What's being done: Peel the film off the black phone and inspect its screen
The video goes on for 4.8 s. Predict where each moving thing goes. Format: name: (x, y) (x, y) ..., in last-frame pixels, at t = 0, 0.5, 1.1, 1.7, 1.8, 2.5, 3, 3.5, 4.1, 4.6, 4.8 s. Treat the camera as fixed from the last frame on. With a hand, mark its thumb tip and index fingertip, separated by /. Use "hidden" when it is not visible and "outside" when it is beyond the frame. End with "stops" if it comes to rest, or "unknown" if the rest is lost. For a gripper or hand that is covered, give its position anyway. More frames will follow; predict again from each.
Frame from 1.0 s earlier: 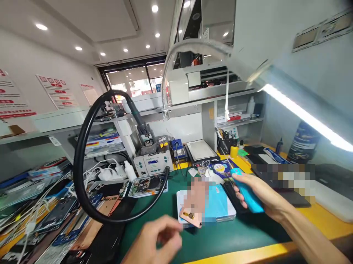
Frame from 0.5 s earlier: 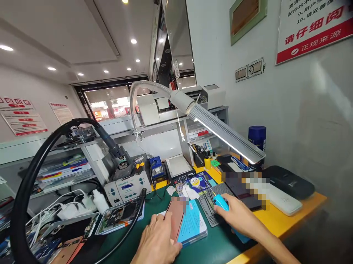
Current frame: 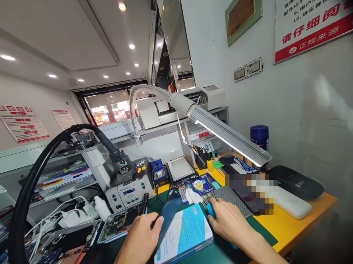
black phone screen with copper back: (167, 219) (164, 207) (160, 193) (164, 189) (164, 189) (168, 214) (170, 211) (164, 213) (173, 210) stops
turquoise handheld tool: (219, 222) (212, 215) (202, 201) stops
right hand: (210, 214)/(212, 208) (202, 201)/(203, 195) (163, 189)/(174, 198) (165, 190)/(167, 197) (165, 193)/(164, 198) (170, 224)/(173, 189) (170, 224)/(172, 187) (174, 227)/(171, 192) (185, 218)/(183, 196) (188, 207)/(182, 215) (189, 207)/(183, 222)

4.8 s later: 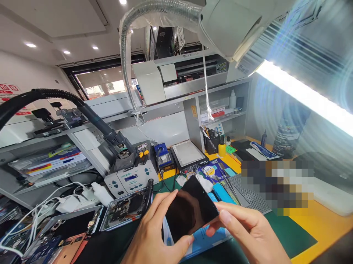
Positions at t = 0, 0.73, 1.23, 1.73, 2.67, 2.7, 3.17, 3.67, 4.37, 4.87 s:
black phone screen with copper back: (190, 209) (191, 208) (195, 210) (191, 211) (197, 219) (197, 219) (202, 223) (197, 212) stops
left hand: (179, 234)/(179, 194) (179, 227)/(173, 194) (181, 232)/(175, 195) (185, 236)/(181, 198) unknown
right hand: (214, 209)/(206, 228) (217, 203)/(210, 219) (233, 192)/(216, 197) (224, 223)/(195, 193) (195, 216)/(193, 217) (195, 215)/(193, 215) (206, 223)/(203, 193) (195, 225)/(203, 186) (205, 220)/(207, 189) (218, 210)/(214, 184)

